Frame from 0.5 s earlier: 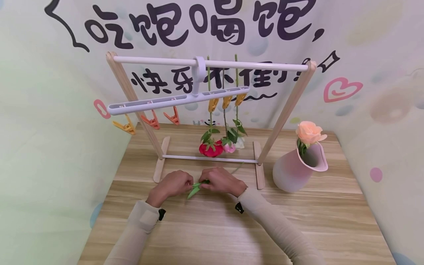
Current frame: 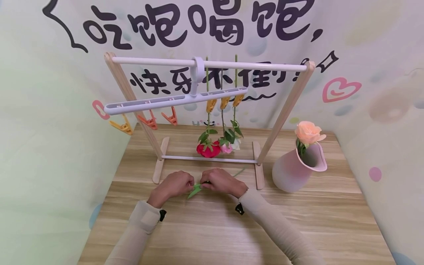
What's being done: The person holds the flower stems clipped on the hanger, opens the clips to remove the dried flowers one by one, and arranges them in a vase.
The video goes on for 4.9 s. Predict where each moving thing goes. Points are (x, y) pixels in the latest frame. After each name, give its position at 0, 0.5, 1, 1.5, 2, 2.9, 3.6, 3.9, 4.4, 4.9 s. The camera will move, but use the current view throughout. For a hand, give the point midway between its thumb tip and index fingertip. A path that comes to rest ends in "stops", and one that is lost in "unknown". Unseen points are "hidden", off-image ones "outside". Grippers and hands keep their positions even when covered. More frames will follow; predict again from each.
cream tulip with green leaves: (196, 188) (198, 187) (200, 183) (207, 174) (215, 159) (232, 130) (254, 104) (262, 97) (277, 86) (281, 85)
left hand: (190, 188) (195, 184) (193, 167) (187, 153) (186, 150) (195, 144) (202, 140) (204, 139) (208, 135) (210, 134)
right hand: (200, 187) (203, 186) (208, 184) (216, 178) (224, 167) (239, 143) (256, 122) (263, 115) (276, 105) (280, 102)

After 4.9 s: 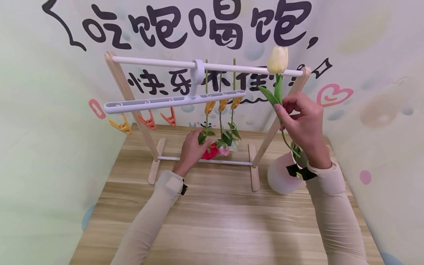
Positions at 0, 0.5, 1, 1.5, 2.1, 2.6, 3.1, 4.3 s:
cream tulip with green leaves: (278, 89) (283, 99) (290, 111) (294, 124) (295, 134) (298, 140) (297, 142) hidden
right hand: (277, 106) (281, 114) (288, 125) (291, 136) (294, 149) (295, 154) (297, 156) (274, 132)

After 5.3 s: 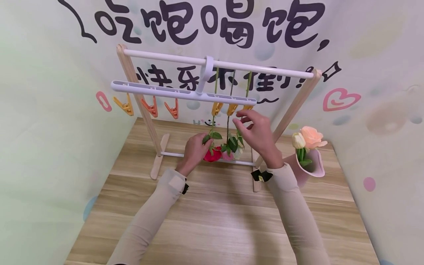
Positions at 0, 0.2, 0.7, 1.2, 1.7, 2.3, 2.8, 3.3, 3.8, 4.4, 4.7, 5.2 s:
red rose with leafy stem: (213, 144) (212, 143) (213, 143) (213, 143) (212, 145) (205, 157) (200, 166) (197, 171) (194, 176) (191, 178) stops
left hand: (212, 139) (212, 140) (212, 140) (212, 141) (211, 143) (203, 156) (199, 165) (196, 171) (193, 175) (190, 177) (189, 179) (188, 181)
right hand: (234, 118) (227, 115) (219, 109) (214, 106) (216, 106) (217, 106) (216, 106) (217, 107) (218, 120) (210, 159) (208, 168) (204, 170)

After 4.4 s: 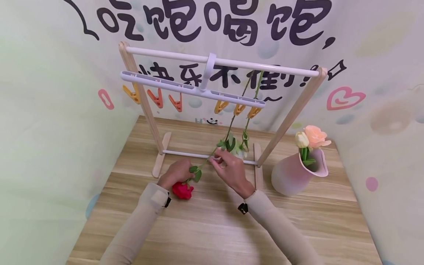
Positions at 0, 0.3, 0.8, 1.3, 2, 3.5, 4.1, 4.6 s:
red rose with leafy stem: (193, 177) (192, 177) (191, 178) (191, 179) (190, 180) (198, 174) (204, 161) (207, 156)
left hand: (192, 176) (191, 178) (190, 180) (190, 180) (188, 180) (199, 166) (191, 146) (182, 139)
right hand: (211, 158) (210, 167) (206, 169) (203, 172) (201, 176) (211, 175) (218, 168) (222, 166)

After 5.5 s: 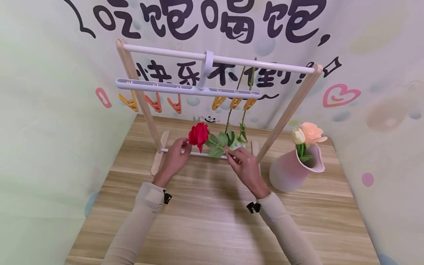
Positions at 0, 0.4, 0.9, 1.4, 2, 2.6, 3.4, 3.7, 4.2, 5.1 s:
red rose with leafy stem: (212, 142) (223, 129) (247, 102) (276, 83) (306, 68) (306, 81) (303, 99) (303, 103) (301, 117) (310, 137)
small pink flower with dark stem: (227, 132) (227, 132) (227, 132) (227, 132) (241, 135) (239, 134) (236, 137) (233, 138) stops
left hand: (190, 143) (196, 142) (207, 141) (217, 140) (226, 140) stops
right hand: (227, 154) (237, 144) (259, 125) (283, 111) (310, 100) (312, 106) (306, 121) (305, 126) (303, 135) (308, 152)

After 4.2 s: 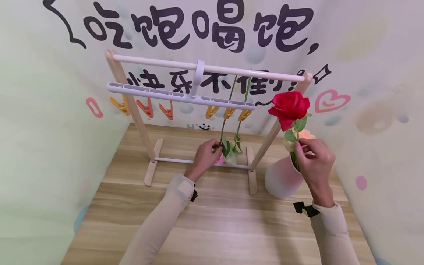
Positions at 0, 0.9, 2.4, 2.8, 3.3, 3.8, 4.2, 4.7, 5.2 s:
red rose with leafy stem: (293, 123) (303, 143) (300, 149) stops
small pink flower with dark stem: (222, 146) (223, 147) (222, 146) (224, 147) (227, 147) (233, 147) (232, 149) (230, 149) (229, 149)
right hand: (296, 141) (301, 157) (312, 150) (296, 136) (256, 131) (237, 121) (232, 115) stops

